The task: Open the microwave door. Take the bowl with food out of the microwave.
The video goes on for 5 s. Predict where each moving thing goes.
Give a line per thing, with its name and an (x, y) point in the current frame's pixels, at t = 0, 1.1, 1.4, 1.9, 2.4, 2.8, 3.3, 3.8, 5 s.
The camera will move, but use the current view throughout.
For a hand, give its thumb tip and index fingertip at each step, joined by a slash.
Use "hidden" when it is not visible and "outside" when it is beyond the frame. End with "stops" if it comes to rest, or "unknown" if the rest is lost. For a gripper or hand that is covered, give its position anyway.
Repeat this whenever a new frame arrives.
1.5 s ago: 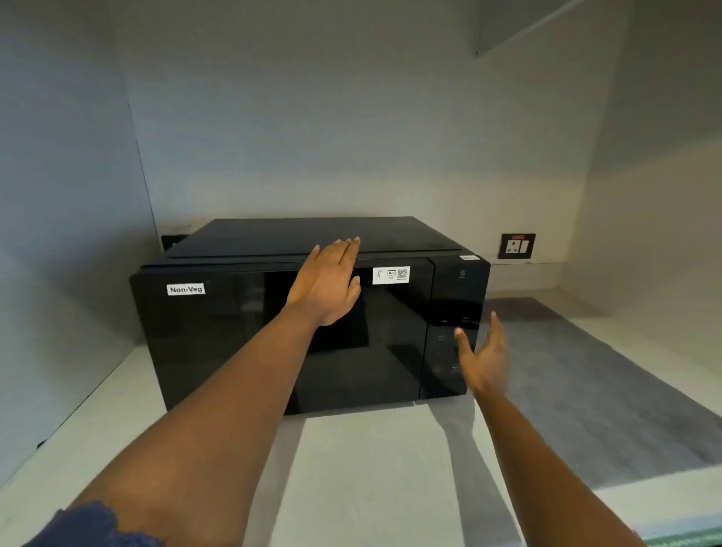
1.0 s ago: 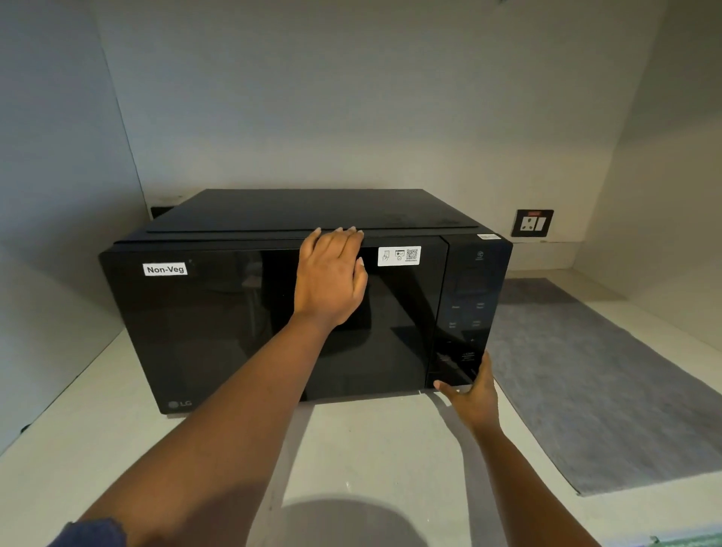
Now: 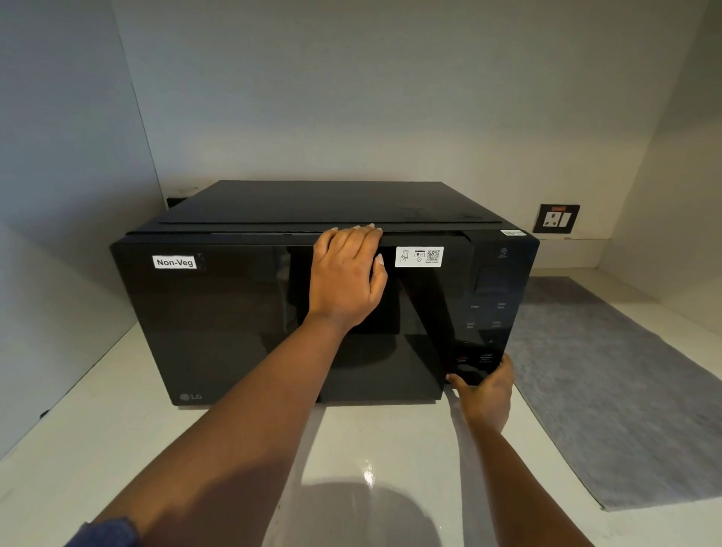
black microwave door: (297, 323) (311, 367) (300, 420) (171, 539) outside outside (42, 443) stops
left hand: (379, 255)/(375, 235) (367, 239)/(377, 258) (304, 265)/(274, 247) (185, 313)/(156, 276) (62, 354)/(69, 276) (50, 344)/(45, 290) (203, 281)/(205, 262) (249, 306)/(241, 300) (282, 303)/(290, 295)
right hand: (448, 371)/(495, 352) (417, 277)/(393, 260) (378, 350)/(328, 308) (155, 480)/(86, 422) outside outside (260, 359)/(241, 351) (339, 313)/(342, 302) (339, 297)/(341, 302)

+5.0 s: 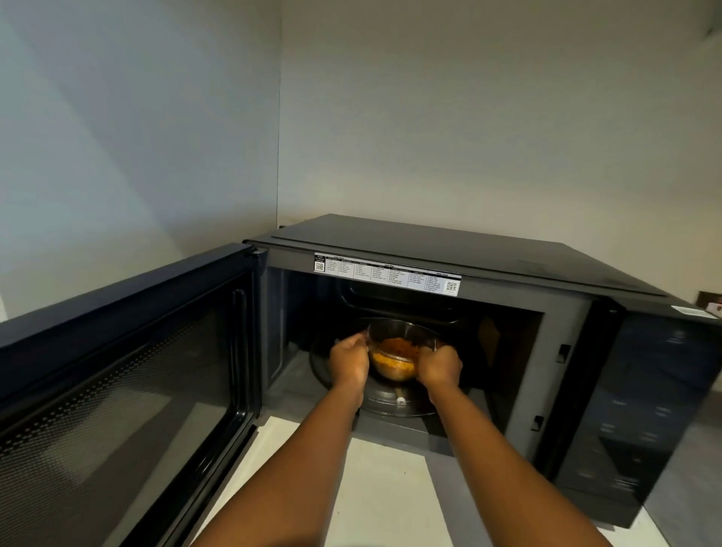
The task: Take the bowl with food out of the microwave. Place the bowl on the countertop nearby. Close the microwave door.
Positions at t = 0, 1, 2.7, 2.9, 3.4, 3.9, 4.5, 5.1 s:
glass bowl of orange food: (397, 353) (616, 456) outside outside outside outside outside outside
left hand: (363, 340)/(373, 334) (493, 410)/(516, 387) outside outside outside outside outside (318, 185)/(330, 139)
right hand: (426, 349)/(426, 355) (658, 424)/(634, 405) outside outside outside outside outside (457, 259)/(433, 225)

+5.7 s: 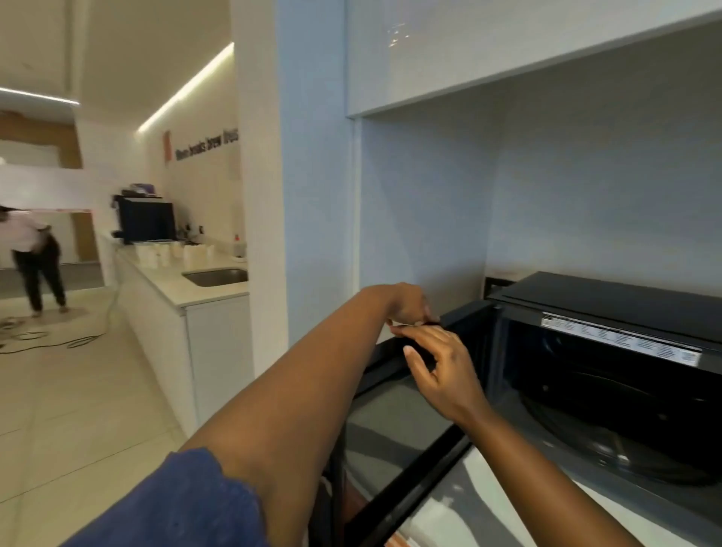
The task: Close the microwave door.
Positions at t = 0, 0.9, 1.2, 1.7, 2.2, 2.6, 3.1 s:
black microwave door: (408, 423) (536, 476) (605, 480) (609, 454) (592, 428) (589, 426) (594, 429)
left hand: (416, 316)/(427, 323) (543, 343)/(503, 334) (579, 336)/(553, 323) (662, 346)/(644, 328) (709, 394)/(678, 315) (710, 394)/(677, 326) (706, 391)/(673, 333)
right hand: (406, 345)/(390, 332) (548, 379)/(532, 379) (668, 406)/(633, 380) outside/(716, 364) outside outside outside

